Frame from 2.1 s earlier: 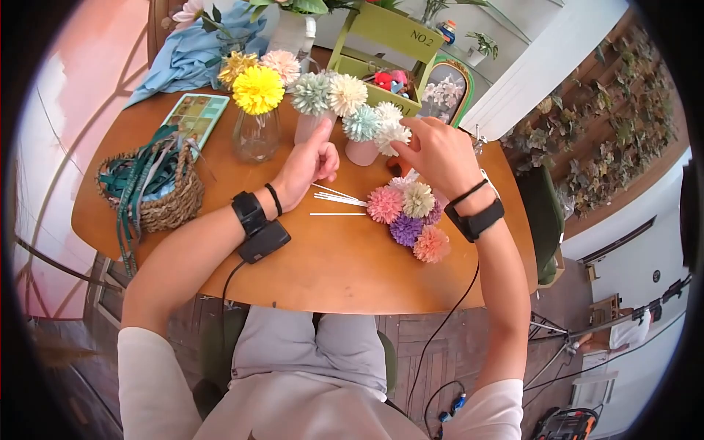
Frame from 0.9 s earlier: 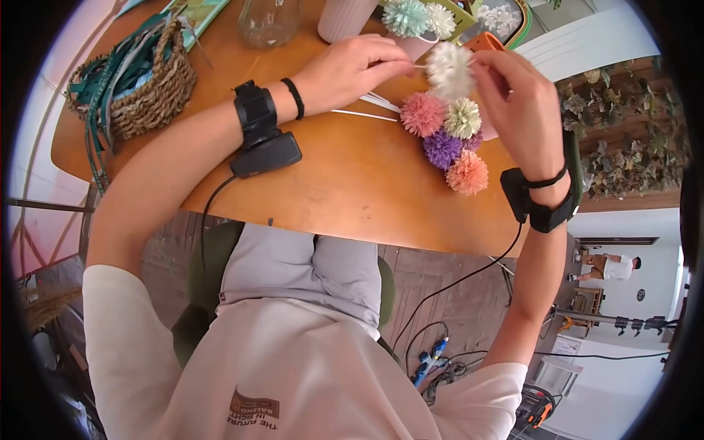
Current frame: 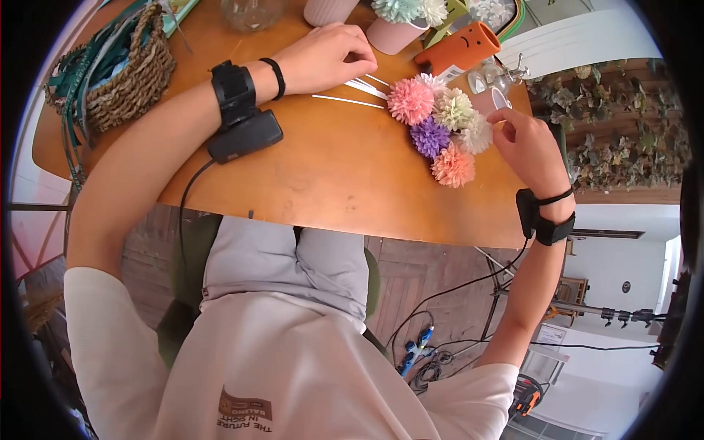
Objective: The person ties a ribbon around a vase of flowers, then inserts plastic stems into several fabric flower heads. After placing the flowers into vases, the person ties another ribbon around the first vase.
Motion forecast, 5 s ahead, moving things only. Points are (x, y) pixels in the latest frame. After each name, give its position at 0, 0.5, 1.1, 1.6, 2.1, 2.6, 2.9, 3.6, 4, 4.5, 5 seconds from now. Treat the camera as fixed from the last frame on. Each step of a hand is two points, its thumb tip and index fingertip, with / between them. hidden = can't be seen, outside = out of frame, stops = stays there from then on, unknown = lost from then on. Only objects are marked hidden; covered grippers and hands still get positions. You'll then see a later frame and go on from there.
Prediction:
mint blue fabric flower head: (396, 8) (396, 8) outside (419, 25) (434, 110) (406, 150) stops
white fabric flower head: (432, 10) (432, 10) (432, 10) (432, 10) (432, 10) (432, 10) (432, 10) (426, 8) outside (413, 32) (443, 29)
white plastic stem: hidden hidden hidden hidden (383, 60) (380, 83) hidden hidden hidden hidden hidden
white plastic stem: hidden hidden hidden hidden hidden hidden hidden hidden hidden (386, 69) (408, 49)
left hand: (370, 68)/(363, 65) (367, 64)/(363, 64) (372, 53)/(370, 49) (394, 52)/(393, 47) (375, 64)/(376, 62) (369, 73)/(374, 77) (370, 63)/(379, 68) (373, 56)/(384, 60) (388, 37)/(390, 9) (387, 32)/(396, 62) (391, 63)/(384, 66)
right hand: (500, 132)/(496, 123) (424, 10)/(437, 3) outside (449, 28)/(439, 29) (456, 108)/(454, 103) (433, 142)/(426, 134) (440, 79)/(434, 68) outside/(448, 2) outside (435, 22)/(454, 27) (466, 22)/(479, 29)

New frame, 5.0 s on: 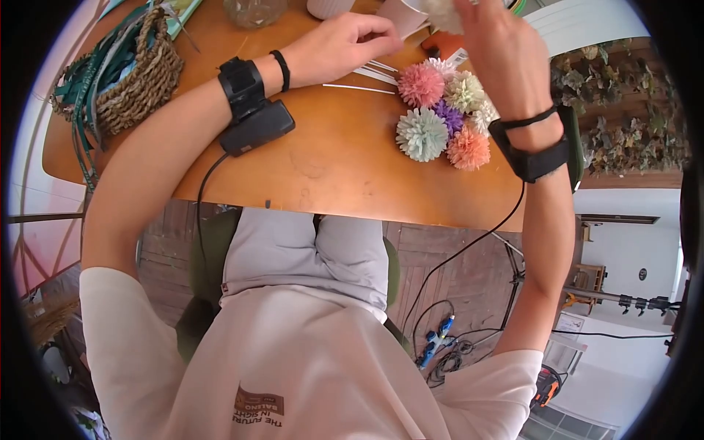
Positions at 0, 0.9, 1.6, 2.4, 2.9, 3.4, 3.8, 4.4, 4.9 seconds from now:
white fabric flower head: (445, 12) (458, 111) stops
white plastic stem: (412, 33) (392, 69) hidden hidden hidden hidden hidden hidden hidden
left hand: (397, 49)/(391, 52) (382, 73)/(372, 65) (383, 65)/(389, 65) (389, 50)/(396, 52) (389, 7)/(405, 24) outside/(403, 23) outside/(396, 27) outside/(393, 33) (381, 2)/(395, 39)
right hand: (467, 3)/(481, 10) (493, 74)/(492, 69) (519, 79)/(510, 97) (528, 76)/(512, 98) (523, 85)/(514, 97) (529, 95)/(515, 96) (536, 90)/(523, 96) (533, 93)/(518, 81) (529, 99)/(513, 96)

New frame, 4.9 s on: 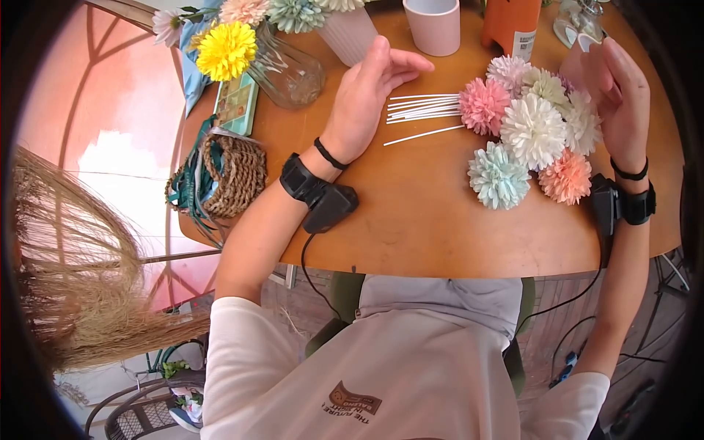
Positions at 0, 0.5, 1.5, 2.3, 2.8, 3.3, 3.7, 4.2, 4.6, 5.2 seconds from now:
cream fabric flower head: (340, 3) (340, 3) (340, 3) (340, 3) outside outside (429, 29) (458, 32) (592, 39) (602, 160)
white plastic stem: hidden hidden hidden hidden hidden outside (410, 57) (433, 58) (436, 70) (436, 97)
left hand: (375, 40)/(427, 65) (377, 41)/(427, 65) (375, 44)/(418, 69) (353, 38)/(401, 57) (358, 38)/(403, 56) (367, 43)/(388, 33) (409, 70)/(428, 75) (411, 79)/(426, 77) (415, 81)/(417, 76) (420, 91)/(421, 88)
right hand: (622, 67)/(603, 69) (614, 48)/(609, 70) (600, 44)/(595, 88) outside outside outside (431, 5)/(461, 22) (480, 11)/(504, 23) (615, 29)/(627, 58) (617, 149)/(630, 161)

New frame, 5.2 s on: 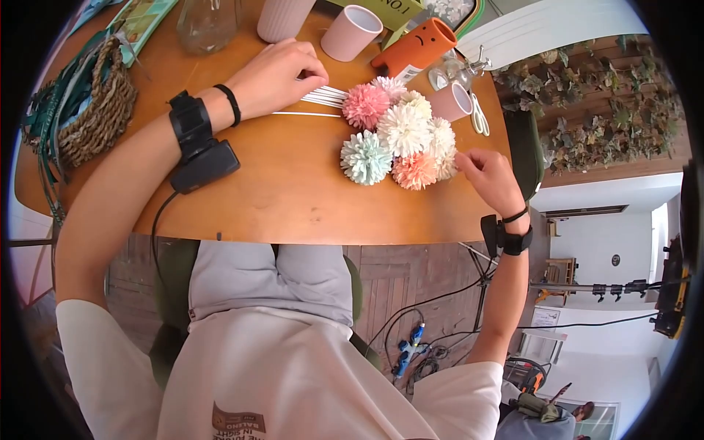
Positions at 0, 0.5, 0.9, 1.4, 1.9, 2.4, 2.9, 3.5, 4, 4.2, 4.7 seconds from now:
cream fabric flower head: (445, 164) (447, 178) stops
sage green fabric flower head: hidden hidden outside outside (365, 38) (463, 119) (440, 140) stops
white plastic stem: hidden hidden hidden hidden hidden (334, 69) (330, 88) hidden hidden hidden hidden
white plastic stem: (307, 113) (307, 113) (307, 113) (307, 113) (307, 113) (307, 113) (307, 113) (307, 113) (307, 113) (292, 112) (286, 111)
left hand: (320, 79)/(318, 78) (318, 80)/(314, 81) (316, 81)/(311, 84) (333, 47)/(333, 42) (337, 59)/(341, 59) (328, 71)/(327, 69) (333, 74)/(326, 77) (333, 41)/(340, 63) (324, 17)/(346, 60) (342, 44)/(341, 75) (338, 36)/(342, 72)
right hand: (462, 157)/(469, 168) (446, 83)/(458, 88) outside outside (401, 23)/(401, 36) (482, 114)/(481, 118) (465, 127)/(467, 125) (409, 55)/(412, 55) (317, 100)/(325, 97) (315, 101)/(318, 98) (309, 112)/(319, 111)

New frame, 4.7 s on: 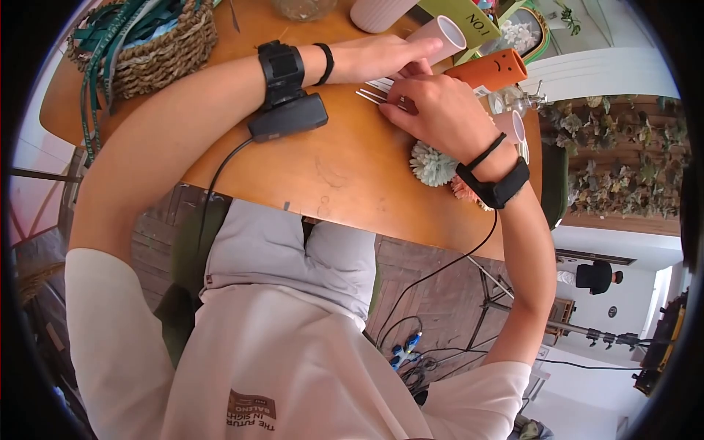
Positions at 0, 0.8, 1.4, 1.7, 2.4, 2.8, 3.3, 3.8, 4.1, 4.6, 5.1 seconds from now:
pale grey fabric flower head: outside outside outside (513, 3) (478, 38) (518, 63) (518, 123) (499, 128) stops
white plastic stem: hidden hidden outside outside (444, 61) (433, 74) (408, 83) (410, 84) hidden hidden hidden
left hand: (447, 47)/(428, 77) (430, 27)/(425, 71) (426, 27)/(430, 37) (416, 23)/(419, 25) (448, 48)/(442, 58) (428, 73)/(420, 76) (408, 73)/(404, 72) (408, 74)/(397, 74) (410, 74)/(402, 72) (418, 63)/(411, 55) (421, 41)/(426, 35)
right hand: (396, 107)/(403, 108) outside outside (537, 9)/(530, 11) (504, 43)/(497, 38) (542, 72)/(533, 69) (536, 128)/(535, 127) (517, 122)/(515, 125) (514, 85)/(512, 87) outside (591, 15)/(584, 14)

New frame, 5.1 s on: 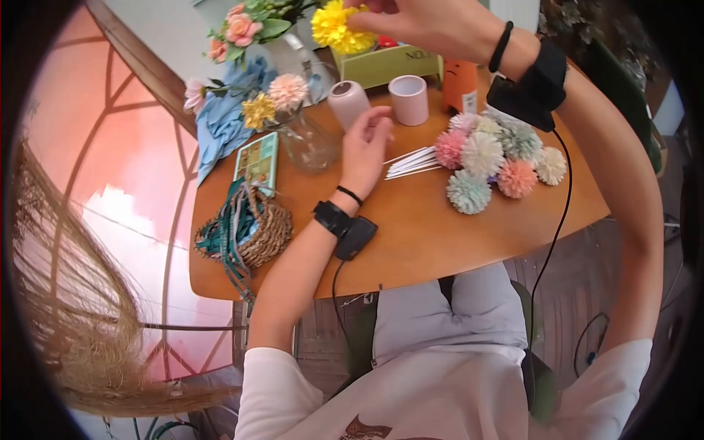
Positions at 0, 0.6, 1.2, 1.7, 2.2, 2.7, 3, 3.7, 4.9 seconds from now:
bright yellow fabric flower head: (343, 25) (422, 93) (450, 130) stops
pale peach fabric flower head: (288, 91) (288, 91) (288, 91) (288, 91) (284, 99) (344, 42) (384, 80) (473, 129) (464, 134)
white plastic stem: (342, 68) (414, 122) (415, 151) hidden hidden hidden hidden hidden hidden
white plastic stem: hidden hidden hidden hidden hidden hidden (373, 112) (415, 149) hidden
left hand: (387, 123)/(388, 112) (406, 133)/(412, 132) (405, 145)/(404, 145) (405, 145)/(405, 144) (403, 144)/(401, 144) (372, 120)/(384, 118) (383, 122)/(379, 110) (419, 158)/(419, 156) (408, 146)/(408, 145)
right hand: (363, 15)/(372, 9) (439, 87)/(444, 82) (458, 115)/(458, 111) (339, 72)/(338, 65) (283, 81)/(295, 80) (336, 32)/(341, 20) (399, 75)/(396, 61) (479, 113)/(480, 104) (250, 112)/(258, 96)

